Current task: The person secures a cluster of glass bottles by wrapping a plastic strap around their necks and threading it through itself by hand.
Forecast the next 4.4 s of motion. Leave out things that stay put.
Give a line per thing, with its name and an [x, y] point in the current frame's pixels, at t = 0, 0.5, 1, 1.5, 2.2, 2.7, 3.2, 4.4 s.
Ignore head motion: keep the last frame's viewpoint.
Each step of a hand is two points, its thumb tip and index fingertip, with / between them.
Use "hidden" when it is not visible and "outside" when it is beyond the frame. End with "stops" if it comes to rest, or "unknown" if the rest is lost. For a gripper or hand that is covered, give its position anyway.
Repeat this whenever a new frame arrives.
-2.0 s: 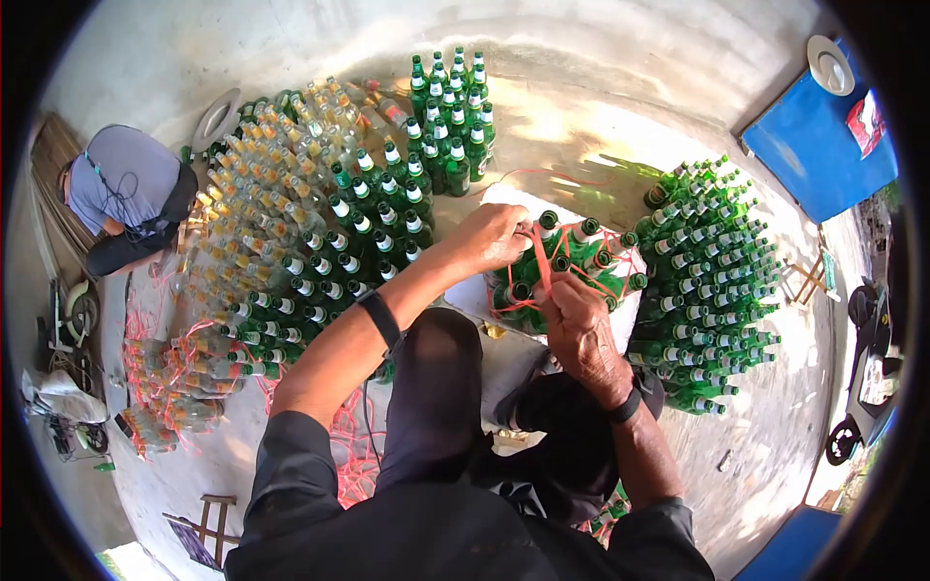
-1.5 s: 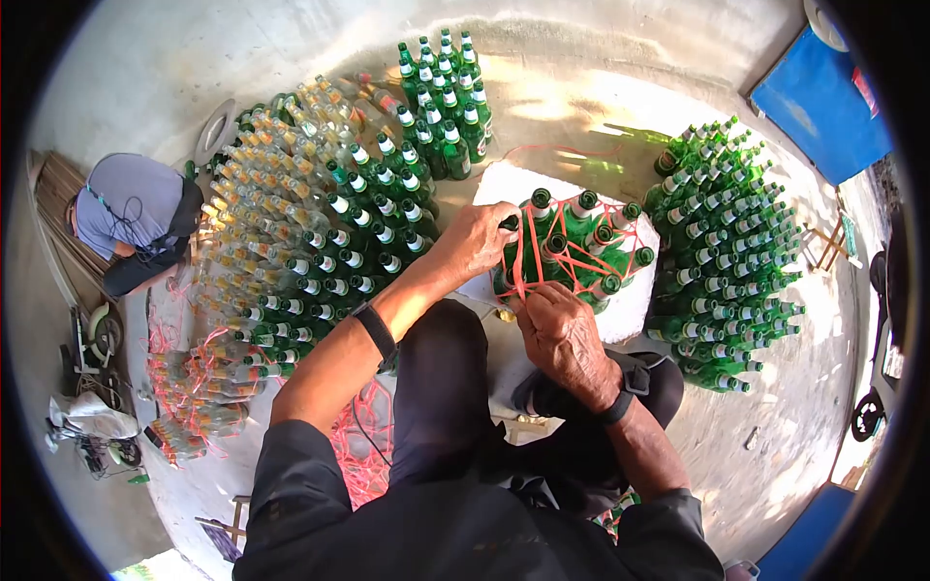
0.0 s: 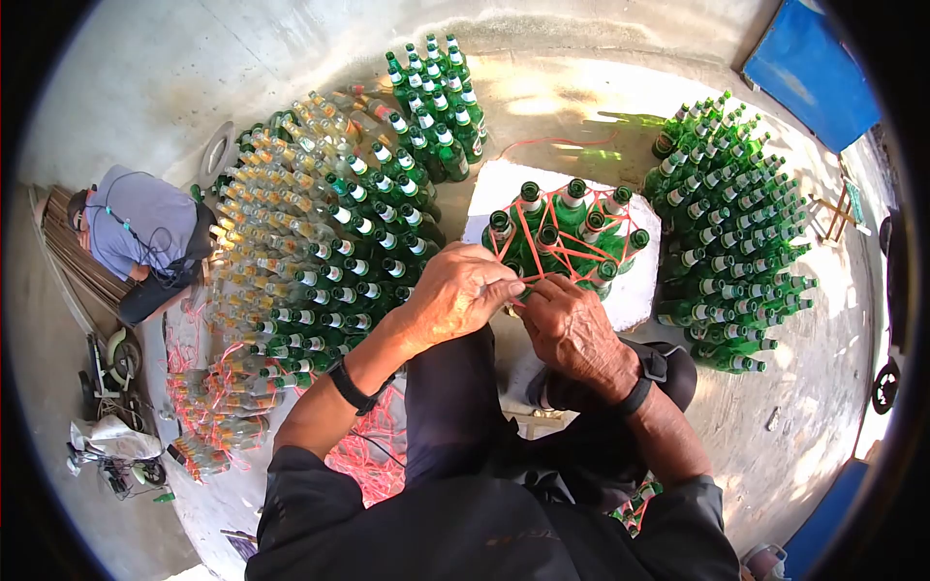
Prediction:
red plastic strap: [535, 261] [531, 266] [540, 259] [545, 251] [524, 241] [521, 235] [495, 260] [526, 244]
left hand: [523, 290]/[513, 280] [502, 282]/[500, 270] [521, 261]/[524, 254] [533, 269]/[521, 273] [524, 284]/[528, 284] [521, 287]/[523, 282] [451, 289]/[457, 286] [490, 244]/[491, 253]
right hand: [523, 312]/[532, 311] [525, 317]/[532, 315] [541, 313]/[540, 305] [517, 324]/[521, 316] [533, 255]/[544, 261] [534, 250]/[545, 256] [509, 248]/[521, 254] [488, 275]/[493, 265]

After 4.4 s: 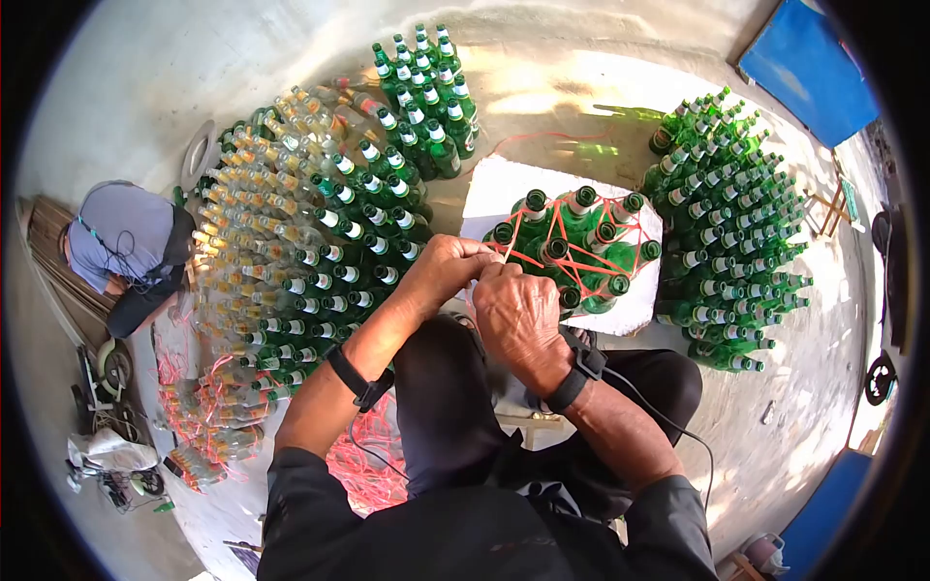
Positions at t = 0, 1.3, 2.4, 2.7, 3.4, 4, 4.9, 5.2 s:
red plastic strap: [535, 259] [525, 255] [525, 262] [508, 258] [510, 257] [507, 264] [514, 264] [518, 259]
left hand: [495, 259]/[495, 267] [487, 264]/[489, 274] [493, 263]/[491, 271] [501, 264]/[496, 274] [507, 275]/[498, 279] stops
right hand: [495, 295]/[500, 283] [467, 337]/[472, 339] [525, 279]/[527, 280] [524, 266]/[530, 271] [514, 253]/[520, 257] [510, 263]/[526, 266] [527, 247]/[529, 244] [552, 255]/[548, 254]

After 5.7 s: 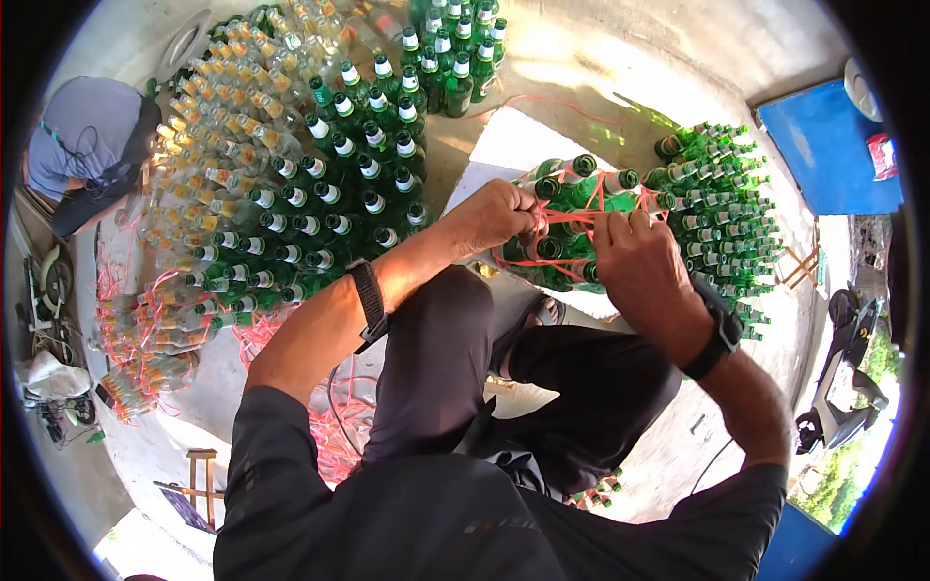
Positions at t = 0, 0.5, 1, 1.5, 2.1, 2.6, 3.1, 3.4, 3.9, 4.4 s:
red plastic strap: [570, 216] [569, 218] [572, 218] [572, 216] [559, 219] [554, 218] [545, 217] [548, 220] [551, 223] [547, 229]
left hand: [537, 226]/[543, 231] [535, 228]/[538, 233] [530, 233]/[535, 230] [534, 225]/[532, 232] [523, 224]/[528, 233] [502, 234]/[496, 247] [496, 231]/[492, 245] [496, 237]/[489, 250] [493, 249]/[486, 249] [499, 256]/[482, 260]
right hand: [616, 254]/[618, 239] [617, 250]/[614, 216] [621, 234]/[617, 200] [623, 242]/[615, 204] [614, 248]/[617, 225] [610, 237]/[618, 215] [590, 227]/[598, 206] [592, 226]/[601, 207] [593, 231]/[601, 207] [599, 230]/[609, 207]

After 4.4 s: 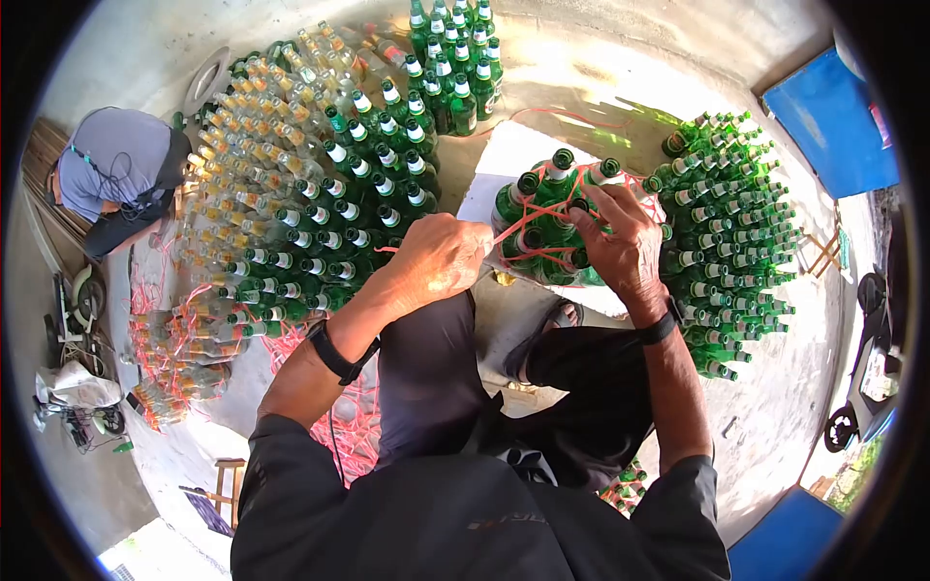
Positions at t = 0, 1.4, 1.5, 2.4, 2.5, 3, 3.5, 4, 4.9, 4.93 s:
red plastic strap: [529, 218] [553, 224] [553, 223] [567, 228] [568, 228] [564, 224] [566, 229] [578, 233] stops
left hand: [486, 246]/[473, 251] [530, 245]/[540, 222] [528, 250]/[540, 227] [532, 248]/[541, 230] [534, 248]/[541, 229] [531, 250]/[541, 225] [540, 270]/[546, 252] [545, 252]/[556, 247] [544, 260]/[558, 245] [544, 260]/[557, 246]
right hand: [578, 214]/[586, 192] [564, 228]/[569, 237] [562, 232]/[568, 238] [542, 271]/[545, 268] [543, 272]/[545, 269] [543, 275]/[545, 276] [543, 277]/[547, 287] [553, 281]/[548, 293] stops

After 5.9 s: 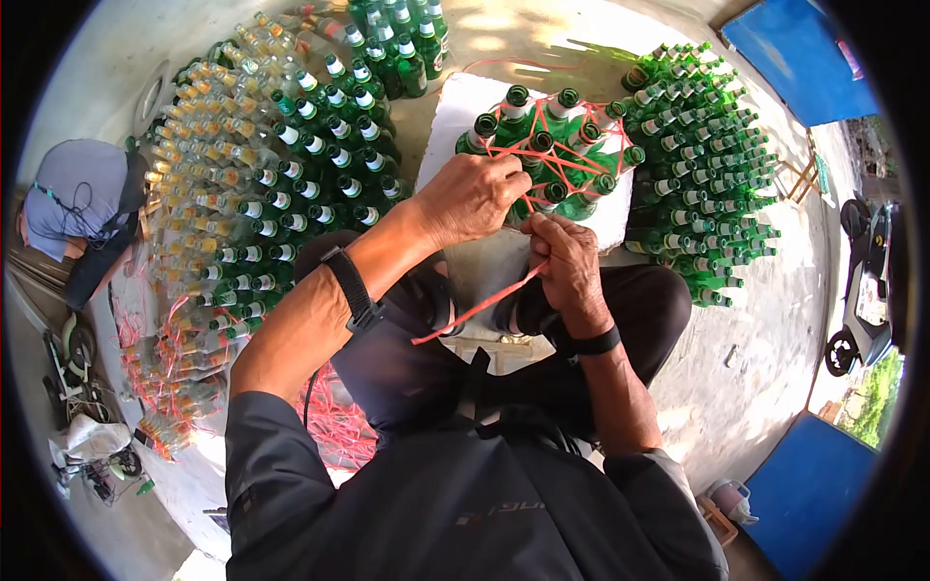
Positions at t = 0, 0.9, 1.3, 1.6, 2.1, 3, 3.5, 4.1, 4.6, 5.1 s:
left hand: [509, 190]/[518, 187] [510, 188]/[515, 187] [511, 190]/[515, 188] [516, 192]/[518, 187] [515, 189]/[513, 185] [521, 187]/[518, 185] stops
right hand: [539, 217]/[523, 231] [523, 217]/[511, 223] [532, 229]/[529, 236] [525, 229]/[525, 233] [528, 197]/[525, 195] [531, 197]/[523, 189] [536, 197]/[525, 192] [535, 190]/[524, 189] [532, 193]/[522, 199] [527, 200]/[526, 211]

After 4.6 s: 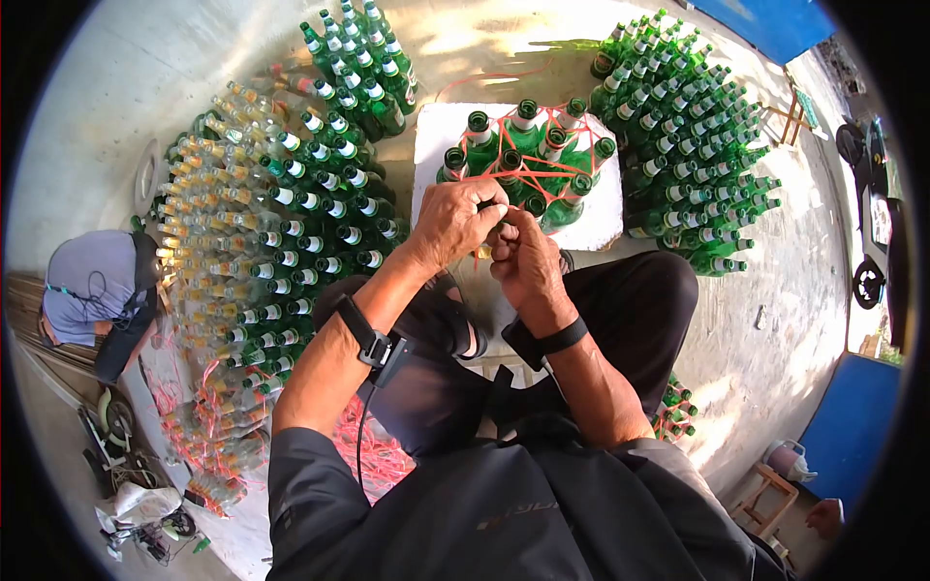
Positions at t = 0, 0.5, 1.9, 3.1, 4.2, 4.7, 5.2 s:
red plastic strap: [523, 177] [521, 179] [519, 180] [520, 180] [521, 180] [511, 183] [482, 180]
left hand: [500, 206]/[497, 203] [501, 204]/[500, 199] [498, 197]/[498, 203] [495, 210]/[502, 200] [500, 205]/[504, 194] [485, 171]/[491, 164] [432, 138]/[449, 140]
right hand: [511, 210]/[503, 218] [507, 218]/[508, 229] [459, 257]/[460, 269] [440, 241]/[443, 261] [507, 242]/[501, 235] [548, 198]/[551, 170] [518, 186]/[517, 127]

